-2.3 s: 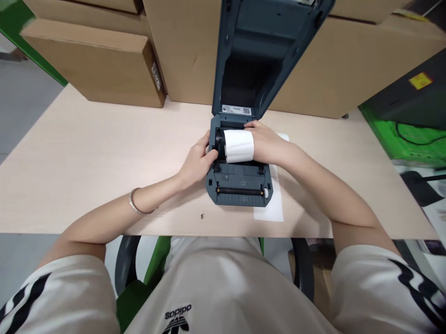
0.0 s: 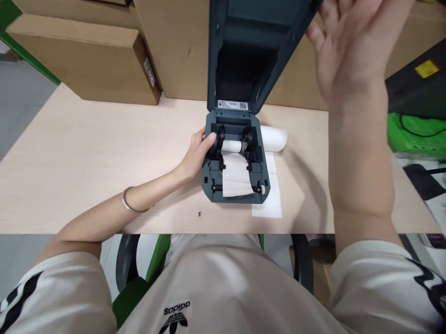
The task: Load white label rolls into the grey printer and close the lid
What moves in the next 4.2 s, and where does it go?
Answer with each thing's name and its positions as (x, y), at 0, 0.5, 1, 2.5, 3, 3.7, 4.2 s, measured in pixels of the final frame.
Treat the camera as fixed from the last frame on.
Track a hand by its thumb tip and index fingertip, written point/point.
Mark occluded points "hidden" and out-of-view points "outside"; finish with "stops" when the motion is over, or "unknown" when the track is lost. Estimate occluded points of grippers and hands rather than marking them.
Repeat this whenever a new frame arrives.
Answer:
grey printer lid: (251, 48) (266, 110) (239, 152) (238, 152) (243, 115) (250, 55) (250, 55)
small white label roll: (232, 147) (232, 147) (232, 147) (232, 147) (232, 147) (230, 144) (263, 129)
left hand: (217, 130)/(220, 129) (186, 108)/(208, 113) (225, 138)/(219, 110) (192, 146)/(199, 113) (216, 157)/(206, 118) (214, 157)/(201, 115) (215, 152)/(210, 115)
right hand: outside/(278, 42) (335, 120)/(285, 92) (251, 195)/(246, 176) (244, 198)/(240, 172) unknown

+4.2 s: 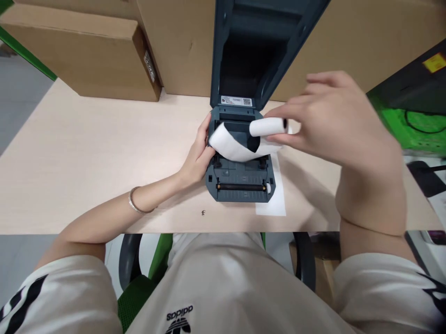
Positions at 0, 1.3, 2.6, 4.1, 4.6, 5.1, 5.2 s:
grey printer lid: (256, 48) (256, 48) (256, 48) (256, 48) (253, 98) (249, 147) (246, 150)
small white label roll: (268, 126) (297, 141) stops
large white label roll: (272, 141) (275, 134) (241, 131) (237, 138) stops
left hand: (218, 150)/(213, 112) (213, 151)/(210, 114) (214, 152)/(210, 115) (212, 146)/(210, 114) (192, 134)/(197, 110) (207, 136)/(209, 103) (214, 139)/(203, 102)
right hand: (262, 129)/(259, 126) (273, 149)/(262, 129) (244, 149)/(248, 135) (256, 164)/(252, 146) unknown

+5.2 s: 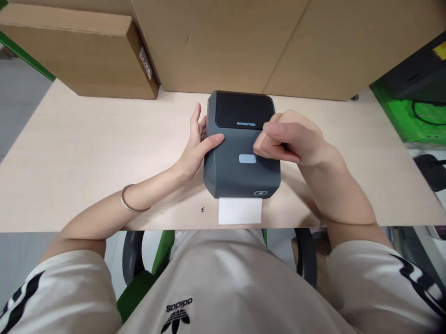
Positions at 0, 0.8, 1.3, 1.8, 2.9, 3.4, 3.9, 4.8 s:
grey printer lid: (242, 145) (243, 143) (243, 143) (243, 143) (257, 125) hidden hidden (251, 44)
large white label roll: (236, 134) (236, 134) (236, 134) (236, 134) (236, 134) (236, 134) (236, 134) (237, 122)
left hand: (212, 135)/(201, 98) (215, 150)/(213, 103) (198, 128)/(205, 107) unknown
right hand: (243, 121)/(297, 153) (255, 158)/(299, 165) (267, 148)/(263, 164) (262, 164)/(246, 167) (266, 177)/(245, 170) unknown

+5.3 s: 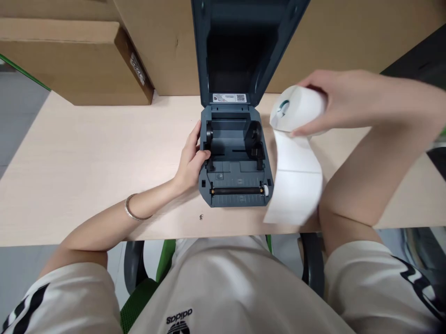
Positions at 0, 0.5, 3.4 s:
large white label roll: (298, 109) (273, 129) (275, 123)
right hand: (282, 134)/(289, 102) (261, 143)/(257, 120) unknown

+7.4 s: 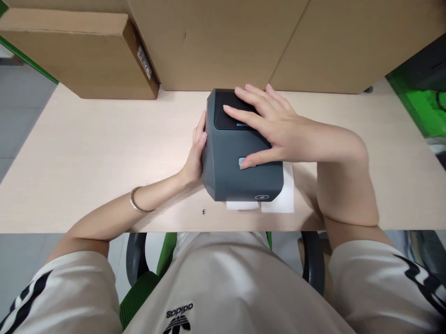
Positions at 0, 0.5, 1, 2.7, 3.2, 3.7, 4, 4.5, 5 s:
grey printer lid: (244, 146) (269, 112) (286, 41) (251, 37) stops
small white label roll: hidden hidden (235, 140) (311, 121) (315, 127) (320, 134) (324, 138) stops
large white label roll: hidden hidden (280, 123) (280, 123) (280, 123) (288, 115) (294, 107) (253, 118) (235, 133)
right hand: (234, 163)/(215, 108) (332, 120)/(296, 48) (284, 92)/(292, 88) (307, 129)/(304, 122) unknown

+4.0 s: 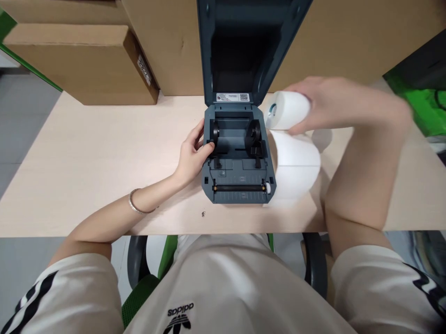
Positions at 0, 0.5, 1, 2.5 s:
grey printer lid: (244, 46) (244, 46) (244, 46) (257, 124)
large white label roll: (289, 110) (246, 123) (232, 135) hidden
left hand: (213, 145)/(207, 116) (211, 144)/(208, 115) (209, 144)/(208, 117) (193, 127)/(219, 117)
right hand: (281, 132)/(273, 112) (251, 147)/(232, 105) (235, 147)/(225, 125) (284, 58)/(268, 84)

